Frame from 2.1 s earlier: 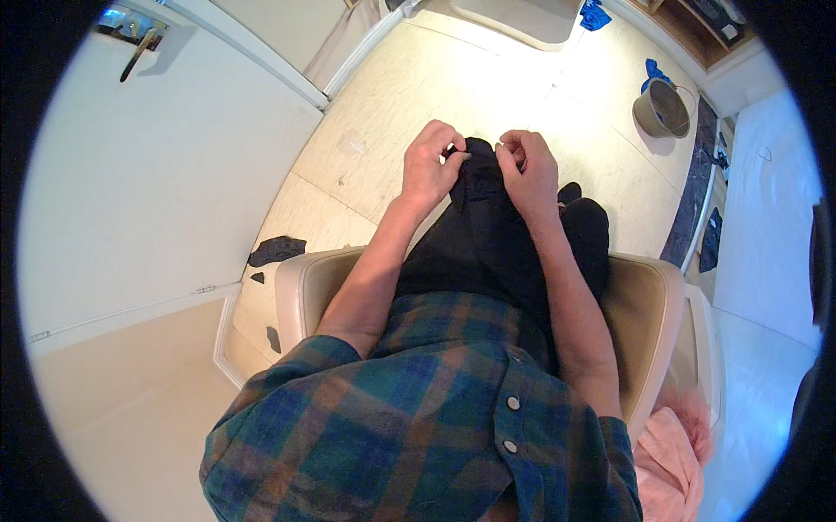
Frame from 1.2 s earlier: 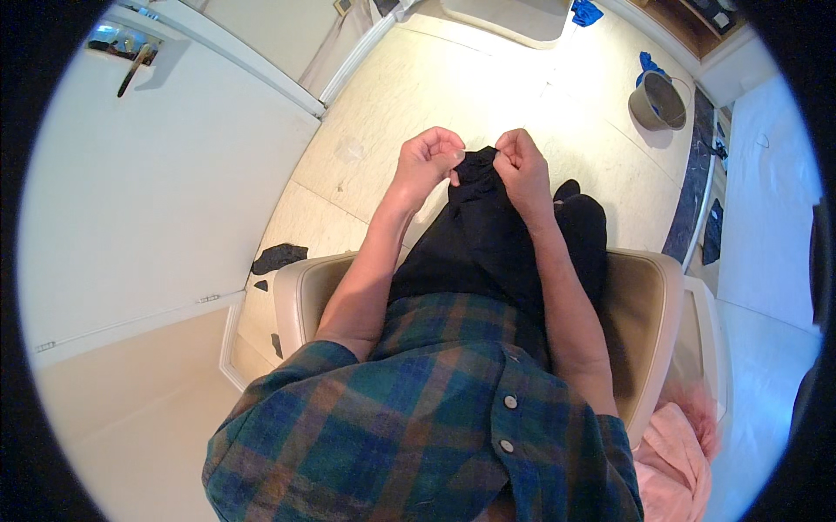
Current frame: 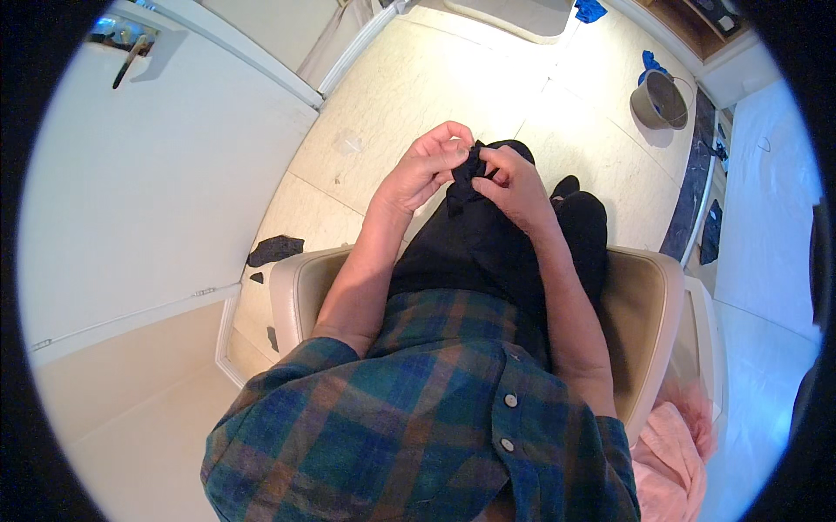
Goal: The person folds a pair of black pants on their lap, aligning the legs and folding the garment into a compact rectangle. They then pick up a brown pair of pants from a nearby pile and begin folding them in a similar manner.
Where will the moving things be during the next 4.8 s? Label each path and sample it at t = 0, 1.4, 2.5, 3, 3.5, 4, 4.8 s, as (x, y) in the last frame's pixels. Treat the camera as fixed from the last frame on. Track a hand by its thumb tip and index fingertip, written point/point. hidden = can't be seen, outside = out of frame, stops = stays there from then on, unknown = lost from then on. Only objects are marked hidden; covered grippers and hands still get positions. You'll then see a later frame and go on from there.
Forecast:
black pants: (494, 228) (505, 210) (486, 236) (484, 221) (485, 215) (487, 214) (497, 191)
left hand: (466, 154)/(468, 143) (451, 125)/(437, 108) (449, 143)/(452, 141) (455, 131)/(451, 129) (462, 145)/(457, 123) (462, 143)/(461, 127) (415, 74)/(417, 79)
right hand: (477, 181)/(479, 161) (454, 112)/(464, 112) (455, 171)/(453, 165) (462, 141)/(477, 123) (491, 144)/(484, 126) (490, 146)/(484, 125) (457, 78)/(460, 77)

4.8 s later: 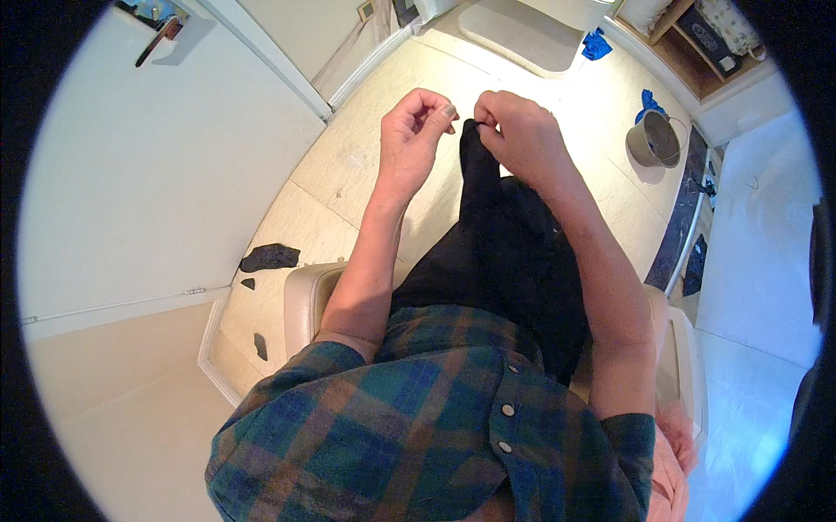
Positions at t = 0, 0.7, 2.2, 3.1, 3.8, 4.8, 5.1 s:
black pants: (512, 224) (513, 221) (511, 213) (503, 214) (502, 215) (507, 241) (510, 239)
left hand: (452, 110)/(452, 114) (455, 138)/(441, 120) (461, 121)/(462, 115) (472, 136)/(471, 131) (438, 108)/(447, 111) (453, 111)/(454, 125) (464, 113)/(464, 127)
right hand: (487, 118)/(490, 117) (476, 131)/(480, 124) (489, 134)/(485, 119) (500, 126)/(498, 119) (489, 134)/(486, 130) (469, 173)/(472, 157) (490, 163)/(480, 143)

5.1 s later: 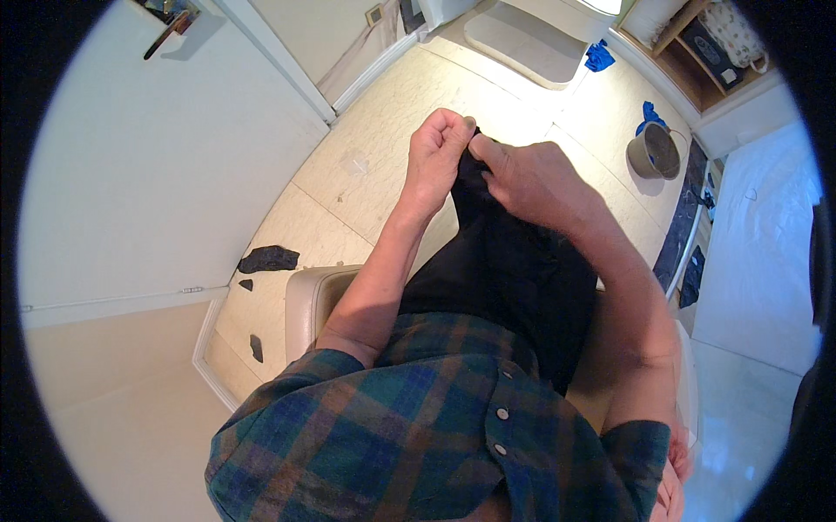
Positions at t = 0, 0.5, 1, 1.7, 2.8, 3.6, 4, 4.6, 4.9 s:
black pants: (512, 245) (512, 220) (512, 214) (518, 215) (504, 230) (523, 211) (523, 212) (530, 209) (523, 212)
left hand: (470, 120)/(469, 133) (482, 125)/(474, 109) (505, 137)/(504, 107) (486, 130)/(464, 123) (420, 117)/(433, 108) (475, 51)/(494, 75) (517, 83)/(520, 88) (546, 115)/(540, 100) (542, 145)/(544, 136)
right hand: (494, 170)/(485, 150) (518, 114)/(512, 95) (506, 108)/(509, 94) (543, 116)/(537, 102) (551, 203)/(553, 198) (566, 100)/(565, 77) (568, 110)/(569, 85) (575, 107)/(574, 83) (590, 110)/(598, 81)

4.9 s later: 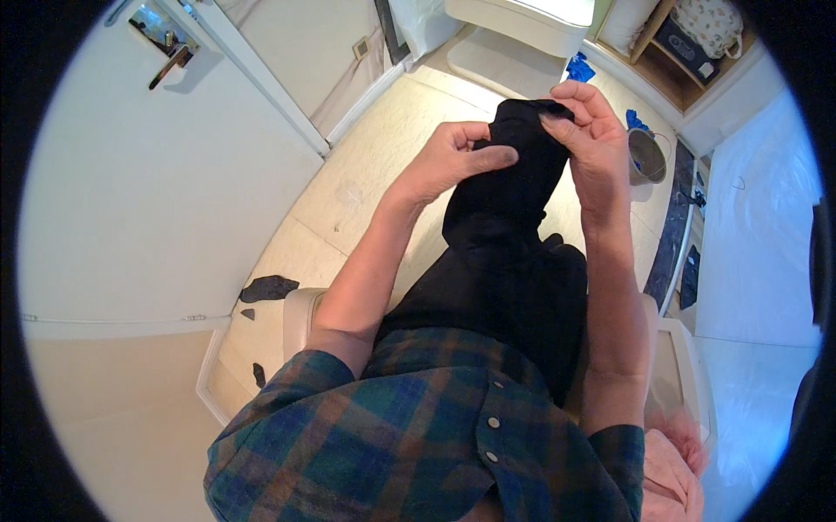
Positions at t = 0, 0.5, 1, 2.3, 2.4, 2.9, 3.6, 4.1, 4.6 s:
left hand: (511, 156)/(514, 147) (494, 137)/(490, 124) (491, 143)/(497, 130) (447, 133)/(452, 138) (460, 140)/(462, 146) (459, 148)/(465, 142) (464, 131)/(467, 141) (452, 128)/(455, 136) (452, 122)/(452, 121)
right hand: (550, 116)/(556, 89) (527, 155)/(535, 114) (527, 169)/(528, 150) (507, 153)/(511, 151) (504, 154)/(508, 152) (519, 141)/(510, 150) (512, 151)/(515, 132) (506, 153)/(520, 109) (513, 139)/(505, 151)

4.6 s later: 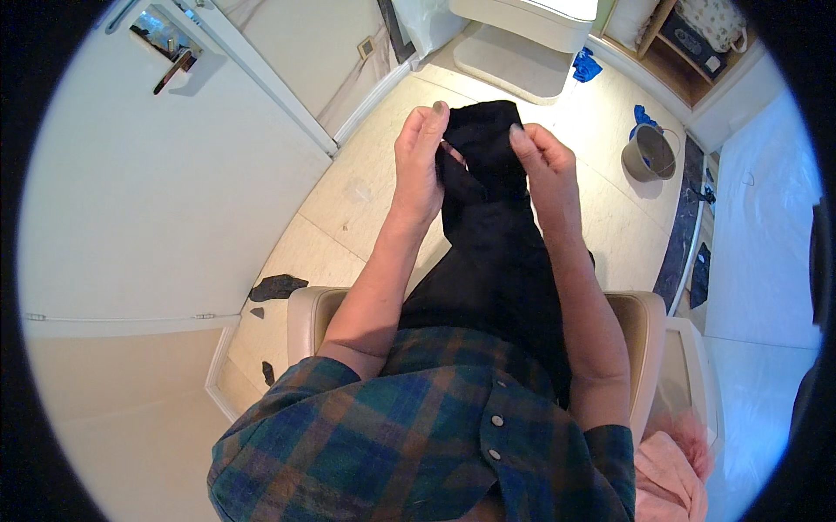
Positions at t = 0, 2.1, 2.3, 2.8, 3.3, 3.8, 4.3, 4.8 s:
black pants: (491, 219) (481, 218) (480, 217) (528, 149) outside outside (538, 12) (547, 4)
left hand: (449, 118)/(450, 117) (446, 136)/(429, 129) (447, 135)/(434, 128) (494, 56)/(461, 33) unknown
right hand: (513, 134)/(505, 147) (488, 146)/(481, 139) (488, 139)/(483, 129) (540, 45)/(545, 46) unknown

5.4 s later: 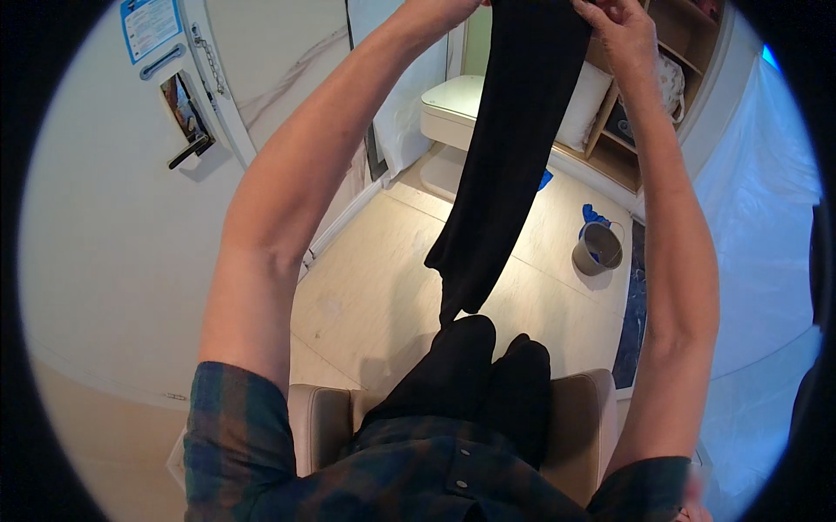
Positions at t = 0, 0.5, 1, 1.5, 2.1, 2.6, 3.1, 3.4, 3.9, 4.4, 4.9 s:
black pants: (512, 150) (492, 139) (534, 189) (607, 222) (612, 356) (571, 413) (524, 272) (521, 294) (473, 363) (451, 379) (449, 373)
right hand: (577, 4)/(592, 6) outside outside (756, 145)/(737, 118) (631, 367)/(652, 339) (552, 352)/(564, 331) (613, 220)/(613, 214) (593, 170)/(587, 177) (524, 281)/(523, 289) (474, 355)/(476, 354) (453, 417)/(463, 367)

